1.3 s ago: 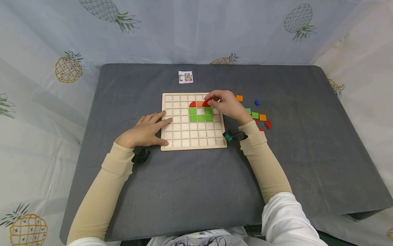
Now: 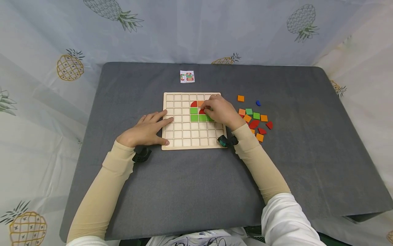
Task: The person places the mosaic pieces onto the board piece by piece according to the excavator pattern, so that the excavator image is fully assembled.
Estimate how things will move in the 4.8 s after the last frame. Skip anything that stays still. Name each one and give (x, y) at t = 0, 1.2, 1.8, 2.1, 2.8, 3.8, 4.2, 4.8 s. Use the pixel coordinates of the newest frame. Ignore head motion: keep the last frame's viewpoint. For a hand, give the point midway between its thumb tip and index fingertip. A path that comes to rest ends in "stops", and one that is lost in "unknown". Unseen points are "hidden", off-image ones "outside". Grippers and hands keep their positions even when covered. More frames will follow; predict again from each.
peach square tile: (242, 112) (242, 112) (242, 112) (242, 112) (242, 112) (242, 112) (239, 110) (221, 111)
right hand: (203, 111) (238, 92) (263, 106) (266, 113) (265, 118) (246, 112) (240, 110) (223, 109)

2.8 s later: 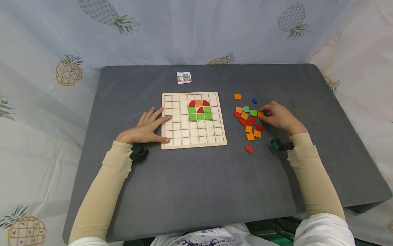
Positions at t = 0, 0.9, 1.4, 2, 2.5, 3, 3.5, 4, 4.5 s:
peach square tile: (239, 109) (238, 110) (235, 108) (218, 110) (217, 116) stops
right hand: (261, 115) (242, 109) (236, 108) (219, 107) (217, 112) (215, 114) (215, 115) (231, 99) (253, 94)

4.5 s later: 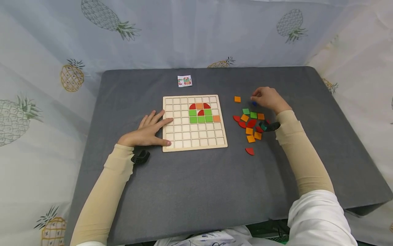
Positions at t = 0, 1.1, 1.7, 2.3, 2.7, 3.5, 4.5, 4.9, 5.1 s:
small blue semicircle tile: (254, 103) (228, 101) (216, 113) stops
right hand: (253, 97) (228, 97) (214, 109) (214, 110) (214, 112) (234, 105) (246, 111) (245, 117) (245, 120)

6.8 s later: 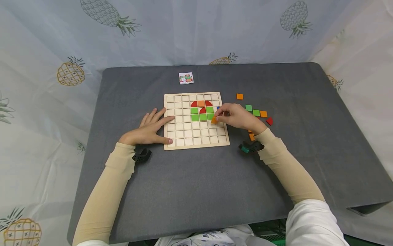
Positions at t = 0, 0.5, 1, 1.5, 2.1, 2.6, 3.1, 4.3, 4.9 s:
orange square tile: (252, 129) (252, 129) (252, 129) (252, 129) (252, 129) (252, 129) (251, 129) (218, 115) (203, 123)
right hand: (216, 118) (212, 122) (212, 123) (211, 124) (246, 115) (255, 127) (250, 132) (217, 117) (202, 124)

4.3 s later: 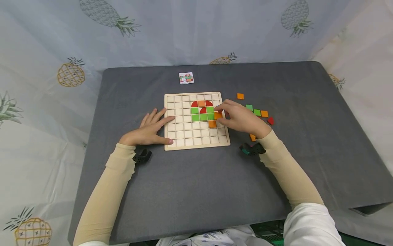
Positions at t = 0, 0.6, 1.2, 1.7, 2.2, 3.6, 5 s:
orange square tile: (218, 115) (203, 123) stops
orange square tile: (261, 133) (261, 133) (261, 133) hidden hidden (261, 132) (234, 110)
right hand: (217, 118) (202, 125) (204, 126) (216, 126) (237, 122) (262, 132) (236, 115)

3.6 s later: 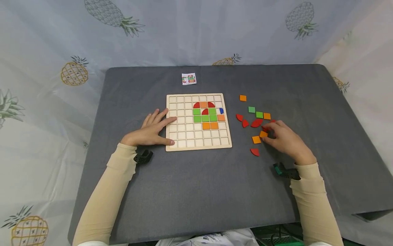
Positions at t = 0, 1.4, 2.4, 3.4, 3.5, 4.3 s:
orange square tile: (263, 135) (237, 112) (216, 133) stops
right hand: (265, 135) (239, 117) (215, 135) (215, 138) (217, 134) (241, 106)

